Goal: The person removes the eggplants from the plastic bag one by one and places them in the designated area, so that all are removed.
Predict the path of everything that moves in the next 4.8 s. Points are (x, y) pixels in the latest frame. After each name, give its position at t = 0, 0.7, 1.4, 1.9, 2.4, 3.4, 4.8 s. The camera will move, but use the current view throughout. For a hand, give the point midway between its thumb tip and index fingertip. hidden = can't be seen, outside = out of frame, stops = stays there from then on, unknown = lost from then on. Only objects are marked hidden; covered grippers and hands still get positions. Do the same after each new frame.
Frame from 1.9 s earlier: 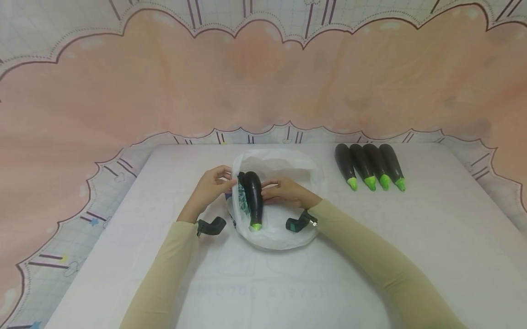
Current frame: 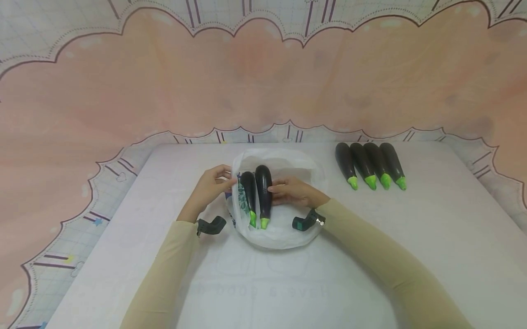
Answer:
dark eggplant with green stem: (264, 194) (262, 194) (269, 178) (291, 171) (315, 173) (373, 163) (418, 153)
right hand: (263, 189) (260, 191) (269, 178) (290, 172) (314, 174) (371, 163) (417, 152)

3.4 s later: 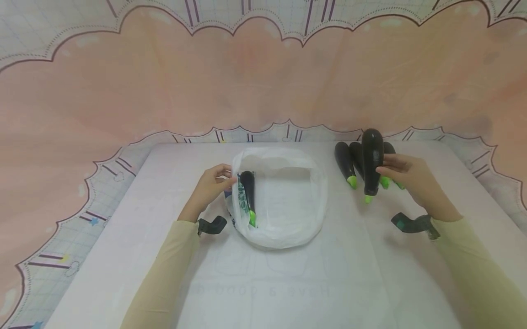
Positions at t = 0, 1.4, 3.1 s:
dark eggplant with green stem: (372, 163) (418, 153) (411, 158)
right hand: (370, 163) (416, 151) (411, 156)

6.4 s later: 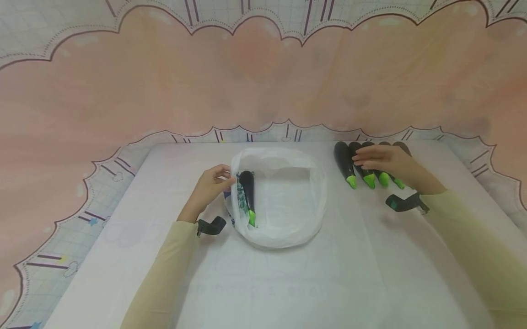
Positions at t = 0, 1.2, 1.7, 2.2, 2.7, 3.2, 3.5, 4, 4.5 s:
right hand: (354, 158) (285, 181) (269, 184) (254, 185) (250, 184) (247, 189) (245, 190) (245, 190) (249, 189)

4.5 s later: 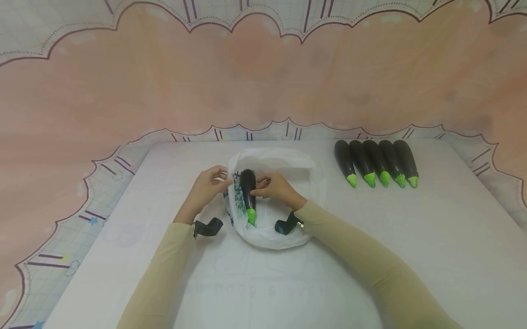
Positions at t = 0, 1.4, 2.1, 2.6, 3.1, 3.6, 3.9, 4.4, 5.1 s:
dark eggplant with green stem: (249, 194) (248, 194) (244, 195) (248, 195) (250, 194) (254, 193) (253, 192) (258, 184) (279, 172)
right hand: (248, 188) (246, 188) (239, 197) (246, 195) (249, 196) (254, 195) (254, 194) (261, 187) (280, 177)

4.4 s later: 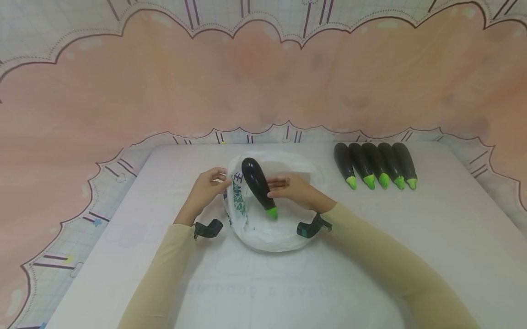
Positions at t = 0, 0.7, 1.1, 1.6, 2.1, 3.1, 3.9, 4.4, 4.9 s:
dark eggplant with green stem: (259, 186) (280, 173) (297, 166) (321, 156) (357, 147) (422, 144) (431, 150) (431, 154) (428, 155)
right hand: (261, 188) (280, 178) (298, 171) (321, 162) (354, 153) (419, 147) (428, 151) (428, 155) (425, 156)

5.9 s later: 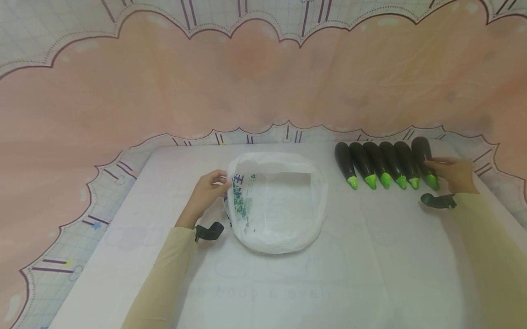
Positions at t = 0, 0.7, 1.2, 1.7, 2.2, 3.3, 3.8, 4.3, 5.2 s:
dark eggplant with green stem: (425, 161) (422, 162) (422, 162) (422, 162) (424, 162) (425, 162) (427, 163) (436, 164) (421, 164)

